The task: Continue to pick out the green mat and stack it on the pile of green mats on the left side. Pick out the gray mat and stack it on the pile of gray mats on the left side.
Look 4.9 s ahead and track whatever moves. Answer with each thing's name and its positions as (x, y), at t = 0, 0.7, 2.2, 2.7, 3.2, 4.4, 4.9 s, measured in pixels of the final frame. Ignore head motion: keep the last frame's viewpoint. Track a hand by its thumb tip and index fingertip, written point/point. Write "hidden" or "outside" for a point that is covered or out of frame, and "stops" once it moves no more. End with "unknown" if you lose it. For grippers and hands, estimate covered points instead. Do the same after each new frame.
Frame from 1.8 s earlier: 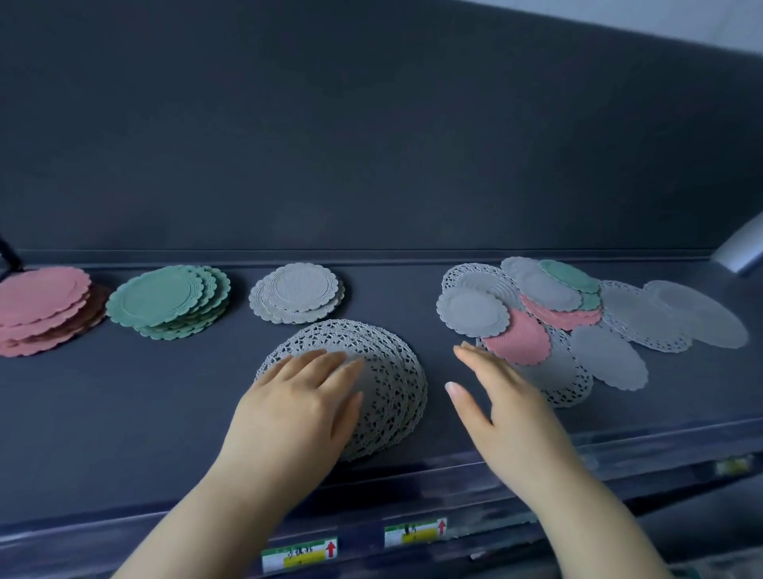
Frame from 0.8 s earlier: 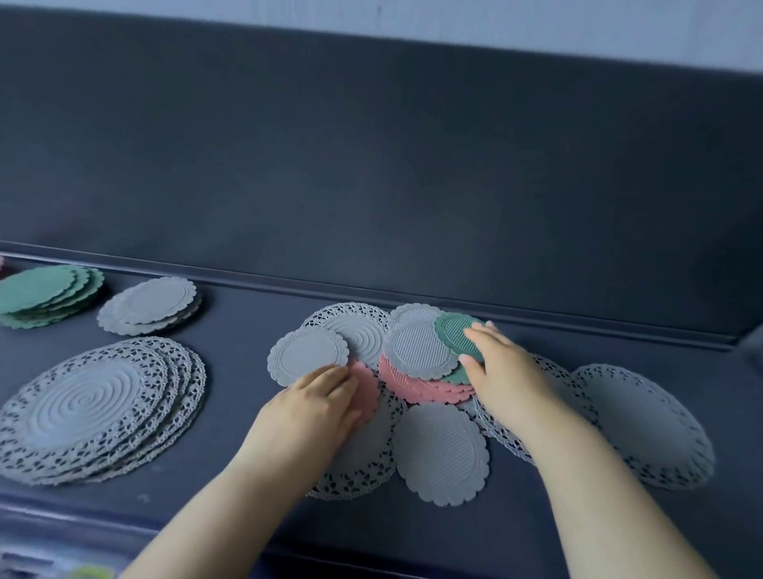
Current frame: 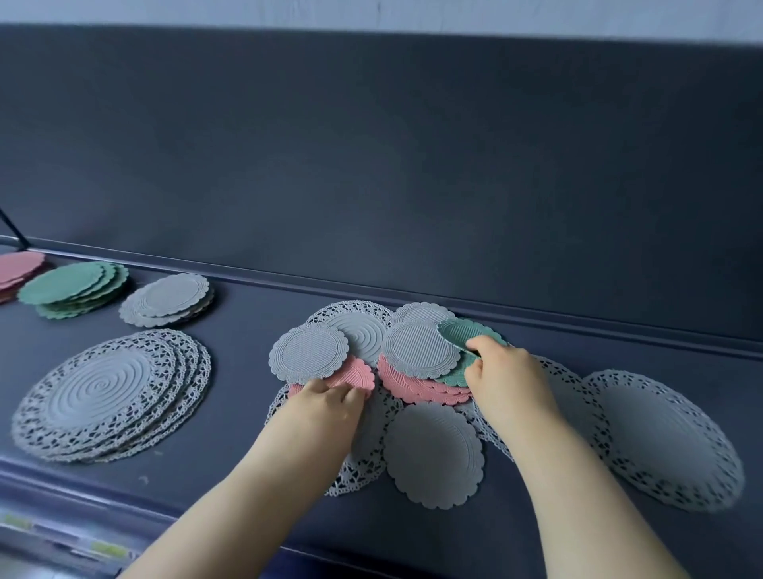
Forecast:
pink scalloped mat: (341, 380) (223, 328) hidden (19, 265) (39, 269) (34, 262) (34, 262)
green scalloped mat: (470, 335) (287, 307) (49, 243) (77, 280) (82, 281) stops
left hand: (317, 466)/(347, 428) (141, 344)/(187, 312) unknown
right hand: (482, 354)/(468, 330) (301, 319)/(291, 289) (42, 272)/(39, 243) (33, 279)/(71, 282) (33, 280)/(78, 274) (87, 420)/(136, 364) (190, 416)/(228, 372)

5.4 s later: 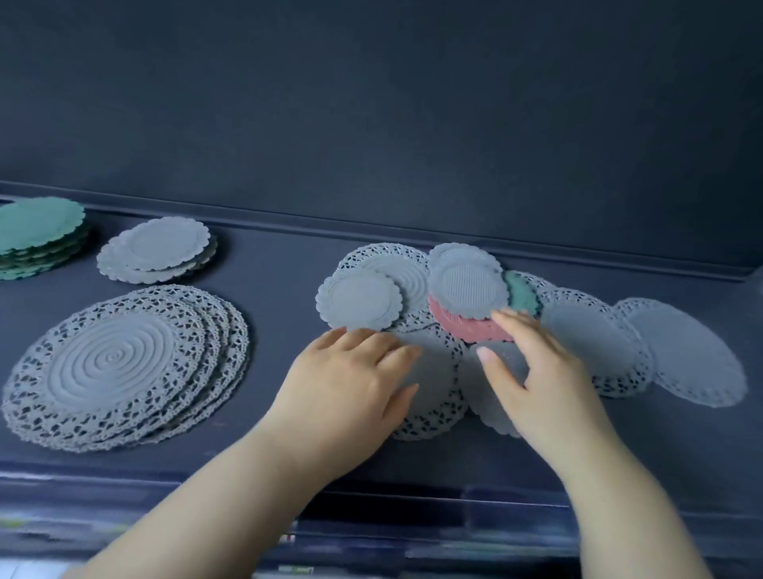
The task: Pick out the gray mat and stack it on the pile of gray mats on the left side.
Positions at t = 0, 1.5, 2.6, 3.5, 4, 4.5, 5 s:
large gray lace mat: (417, 380) (413, 296) (103, 348) hidden hidden hidden hidden
large gray lace mat: (587, 340) (596, 319) (303, 305) (140, 339) stops
small gray scalloped mat: (491, 388) (491, 388) (491, 388) (491, 388) (491, 388) (491, 388) (481, 355)
left hand: (404, 382)/(401, 359) (404, 315)/(413, 274) (14, 426)/(124, 381) outside/(28, 392) (158, 432)/(196, 400) (498, 413)/(494, 394) (508, 388)/(513, 369)
right hand: (479, 349)/(485, 302) (649, 362)/(628, 311) (290, 364)/(260, 280) (51, 421)/(46, 372) (273, 409)/(274, 387) (602, 382)/(588, 353) (649, 406)/(656, 376)

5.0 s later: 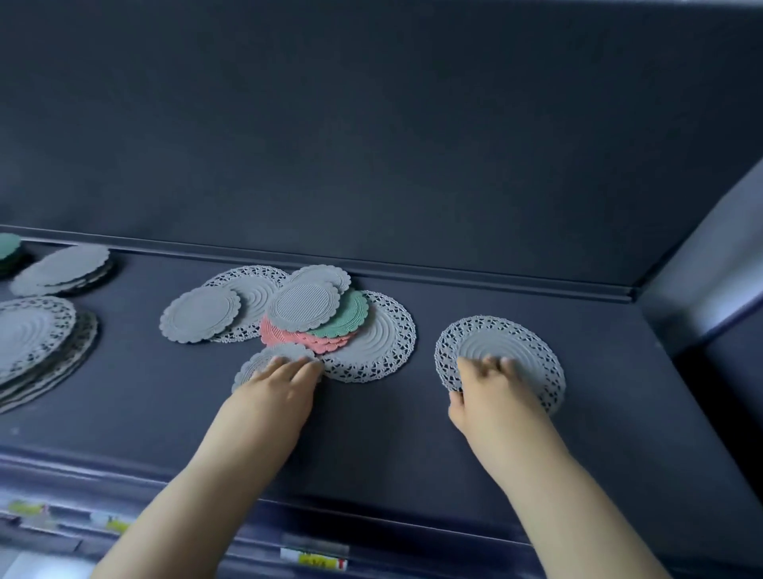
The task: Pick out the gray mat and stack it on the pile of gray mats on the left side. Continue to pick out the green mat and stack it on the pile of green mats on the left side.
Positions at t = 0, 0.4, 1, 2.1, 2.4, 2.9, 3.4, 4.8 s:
large gray lace mat: (500, 364) (501, 366) (277, 328) (26, 339) stops
small gray scalloped mat: (273, 364) (276, 361) (157, 368) outside (5, 247) (47, 263) stops
left hand: (296, 397)/(309, 380) (304, 393)/(301, 402) (93, 407)/(141, 368) outside outside outside/(37, 265) outside (88, 364)/(133, 354)
right hand: (457, 425)/(471, 396) (479, 393)/(473, 355) (268, 383)/(268, 334) outside outside outside outside (181, 399)/(184, 370)

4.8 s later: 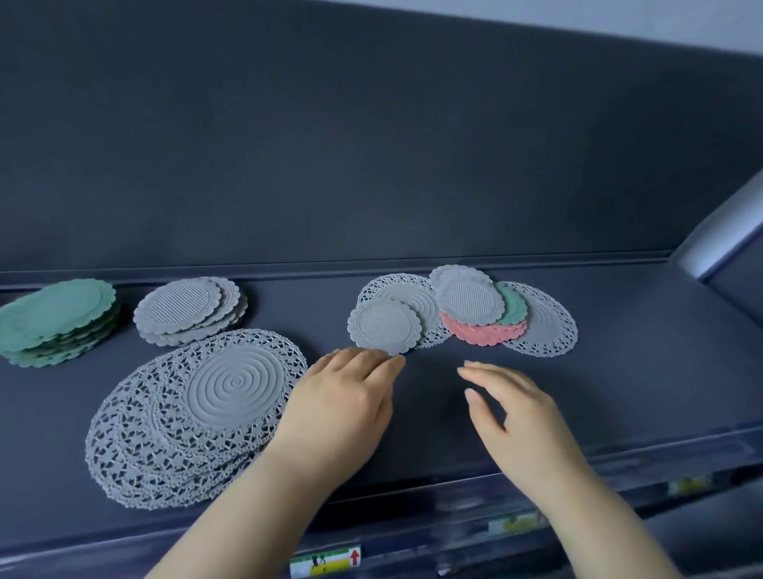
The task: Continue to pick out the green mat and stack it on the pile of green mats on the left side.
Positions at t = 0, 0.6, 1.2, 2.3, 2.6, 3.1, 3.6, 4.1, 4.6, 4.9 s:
small gray scalloped mat: (471, 301) (471, 301) (462, 301) (241, 409) (167, 448) (195, 377) (103, 347) outside outside outside
green scalloped mat: (511, 304) (511, 304) (504, 296) (339, 366) (288, 391) (285, 339) (209, 301) (4, 293) (9, 313) (7, 315)
left hand: (382, 384)/(393, 369) (472, 353)/(484, 330) (474, 323)/(471, 320) (204, 452)/(208, 421) (117, 498)/(129, 464) (159, 411)/(169, 385) (59, 369)/(75, 347) outside outside outside
right hand: (468, 396)/(455, 371) (532, 319)/(512, 301) (531, 298)/(529, 302) (371, 360)/(372, 359) (316, 394)/(313, 397) (311, 340)/(312, 341) (225, 296)/(221, 295) (16, 312)/outside outside outside

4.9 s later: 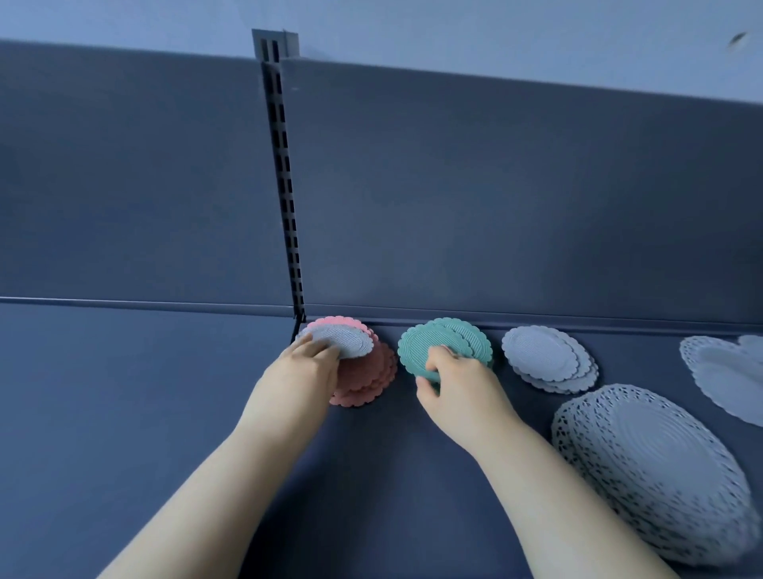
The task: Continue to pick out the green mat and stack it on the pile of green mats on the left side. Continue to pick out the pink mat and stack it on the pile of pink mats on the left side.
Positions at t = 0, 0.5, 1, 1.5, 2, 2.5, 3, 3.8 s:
small gray scalloped mat: (339, 341) (495, 311) (540, 351) stops
green scalloped mat: (432, 351) (457, 353) stops
small gray scalloped mat: (732, 384) (732, 384) (732, 384) (732, 384) (732, 384) (732, 384) (732, 384) (760, 390)
left hand: (315, 393)/(326, 389) (489, 333)/(483, 327) (559, 368)/(548, 364) (745, 421)/(707, 408) outside/(747, 424) outside outside outside
right hand: (421, 366)/(432, 367) (561, 370)/(553, 350) (675, 377)/(649, 353) outside/(752, 383) outside outside outside outside

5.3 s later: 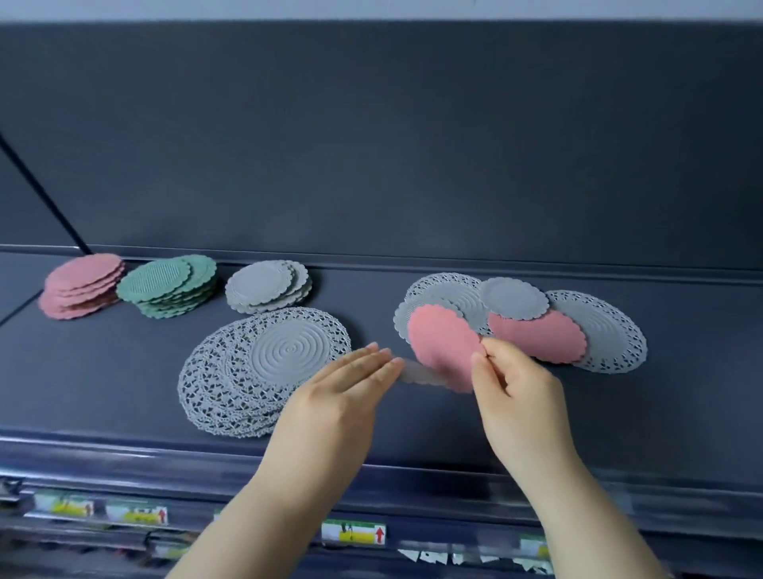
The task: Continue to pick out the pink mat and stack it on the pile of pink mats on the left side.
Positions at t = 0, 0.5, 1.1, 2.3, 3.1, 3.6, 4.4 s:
small gray scalloped mat: (416, 372) (175, 285) (253, 276) stops
pink scalloped mat: (446, 346) (244, 273) (293, 299) (94, 276) stops
left hand: (362, 385)/(392, 362) (125, 295)/(152, 280) (233, 297)/(248, 297) outside outside (104, 459)/(149, 418) (320, 357)/(338, 335)
right hand: (477, 356)/(463, 356) (247, 278)/(243, 263) (286, 311)/(289, 290) (57, 293)/(59, 268) outside/(15, 293) (143, 487)/(208, 411) (378, 374)/(397, 331)

